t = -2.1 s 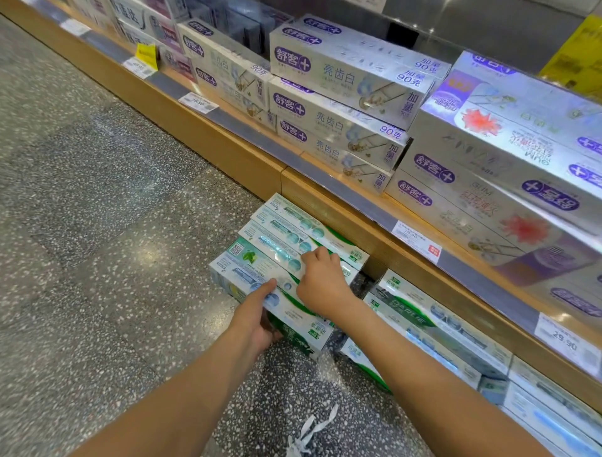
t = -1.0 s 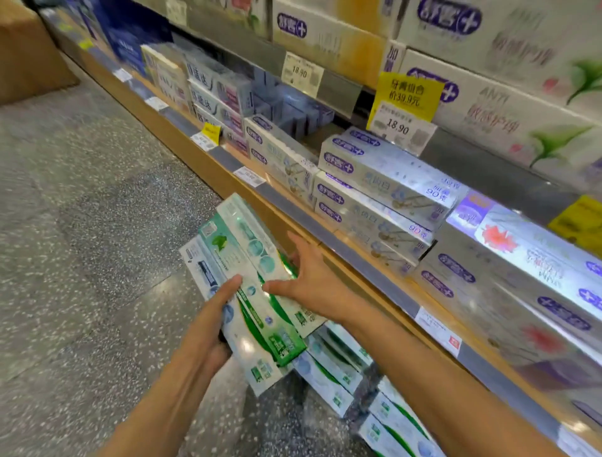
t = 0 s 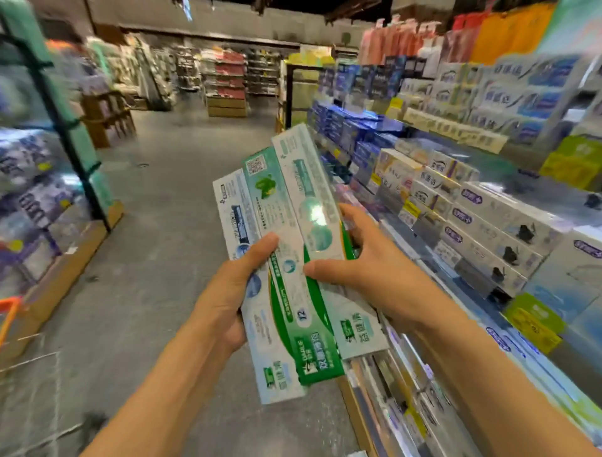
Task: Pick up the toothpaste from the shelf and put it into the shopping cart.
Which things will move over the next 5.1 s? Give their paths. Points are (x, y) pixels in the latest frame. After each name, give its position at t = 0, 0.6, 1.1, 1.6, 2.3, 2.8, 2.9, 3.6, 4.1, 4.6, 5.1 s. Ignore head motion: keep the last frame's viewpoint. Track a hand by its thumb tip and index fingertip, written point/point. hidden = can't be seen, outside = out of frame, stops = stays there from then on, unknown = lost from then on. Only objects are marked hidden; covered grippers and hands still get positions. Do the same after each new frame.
white toothpaste box with blue circles: (256, 287) hidden hidden hidden hidden outside outside outside outside outside outside
green mint toothpaste box: (292, 266) hidden hidden hidden outside outside outside outside outside stops
white toothpaste box with teal circles: (325, 240) hidden hidden hidden outside outside stops

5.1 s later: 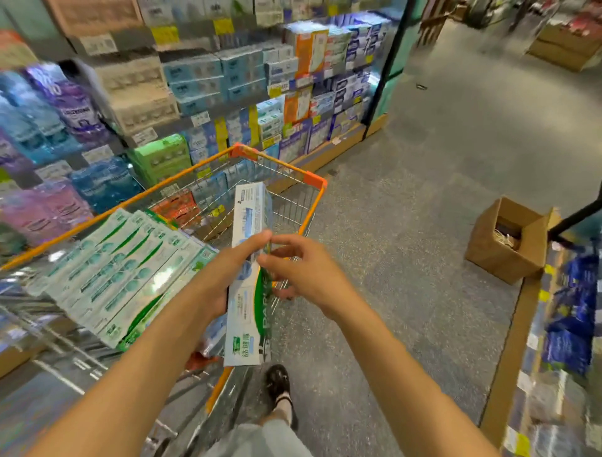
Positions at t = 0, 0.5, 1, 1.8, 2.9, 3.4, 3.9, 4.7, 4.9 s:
white toothpaste box with blue circles: (247, 275) (261, 179) (242, 151) (216, 217) hidden hidden hidden hidden hidden
left hand: (273, 235)/(278, 229) (277, 176)/(275, 184) (246, 175)/(226, 170) (228, 238)/(224, 242) outside outside outside outside outside
right hand: (259, 256)/(263, 237) (277, 179)/(238, 154) (254, 160)/(242, 153) (238, 215)/(222, 213) (231, 341)/(206, 348) outside outside outside outside

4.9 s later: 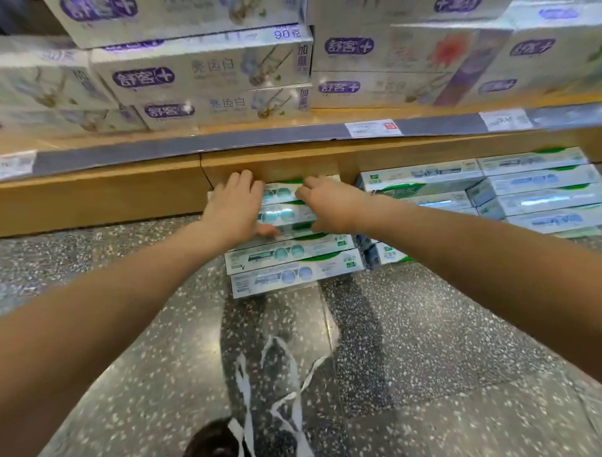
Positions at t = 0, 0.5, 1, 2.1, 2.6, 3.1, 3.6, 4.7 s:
white toothpaste box with teal circles: (280, 193) (284, 210) outside hidden hidden hidden hidden hidden
white toothpaste box with teal circles: (282, 215) (285, 234) (499, 14) hidden hidden hidden hidden hidden
left hand: (282, 231)/(261, 182) (283, 247)/(268, 193) (421, 90)/outside unknown
right hand: (309, 222)/(295, 191) (307, 241)/(298, 192) outside unknown

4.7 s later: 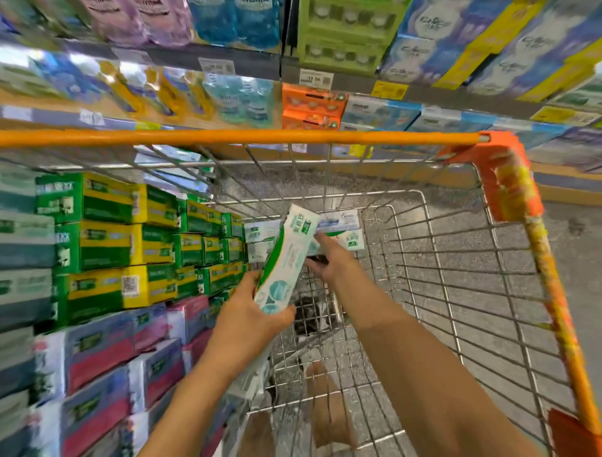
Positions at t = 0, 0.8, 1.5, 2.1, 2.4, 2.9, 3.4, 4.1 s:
white toothpaste box with teal circles: (276, 294) (303, 283) (300, 269) (319, 279) (319, 279) hidden hidden hidden
left hand: (293, 306)/(273, 277) (306, 297)/(284, 249) (295, 277)/(278, 239) (275, 272)/(233, 126) unknown
right hand: (310, 234)/(309, 241) (301, 258)/(301, 262) (304, 260)/(306, 268) (370, 244)/(407, 121) unknown

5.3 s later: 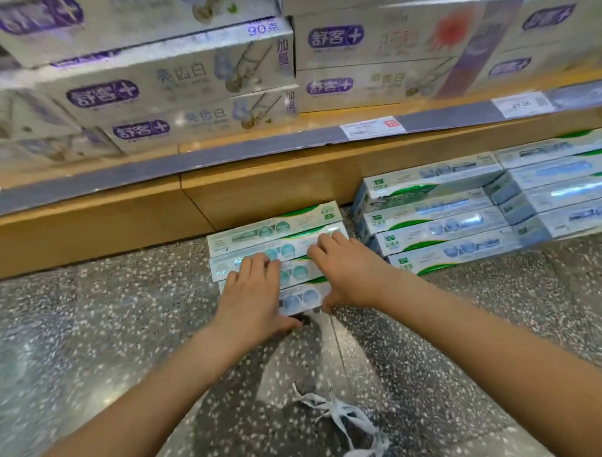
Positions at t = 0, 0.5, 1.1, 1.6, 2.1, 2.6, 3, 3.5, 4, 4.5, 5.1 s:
white toothpaste box with teal circles: (293, 273) (293, 273) (292, 283) (301, 288) hidden hidden hidden hidden hidden hidden hidden
white toothpaste box with blue circles: (301, 300) (295, 304) (299, 308) (307, 321) hidden hidden hidden hidden hidden hidden hidden
left hand: (310, 316)/(284, 254) (303, 325)/(288, 273) (299, 313)/(275, 261) (312, 330)/(276, 257) (314, 197)/outside unknown
right hand: (314, 298)/(306, 248) (336, 321)/(315, 288) (319, 326)/(316, 263) (311, 322)/(318, 249) (544, 114)/outside unknown

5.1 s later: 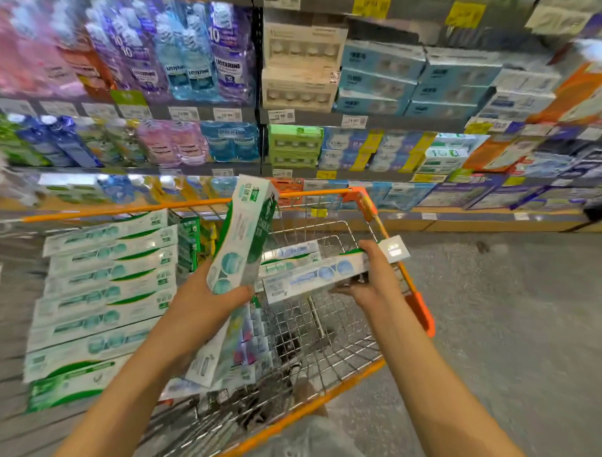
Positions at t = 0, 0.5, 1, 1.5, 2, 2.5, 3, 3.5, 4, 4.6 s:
white toothpaste box with teal circles: (230, 273) (226, 209) (225, 233) (238, 220) (301, 244) (289, 261) (253, 232) hidden hidden hidden
white toothpaste box with blue circles: (331, 270) (293, 236) (283, 243) (276, 190) (276, 190) (276, 190) (276, 190) hidden hidden hidden
left hand: (253, 281)/(242, 257) (249, 215)/(230, 191) (239, 242)/(225, 204) (256, 223)/(240, 196) (255, 215)/(233, 178) (241, 224)/(225, 194) (195, 226)/(175, 190) unknown
right hand: (351, 245)/(353, 253) (305, 226)/(302, 233) (293, 239)/(291, 243) (256, 208)/(246, 209) (304, 233)/(303, 235) (293, 261)/(293, 266) (234, 208)/(226, 188) outside unknown

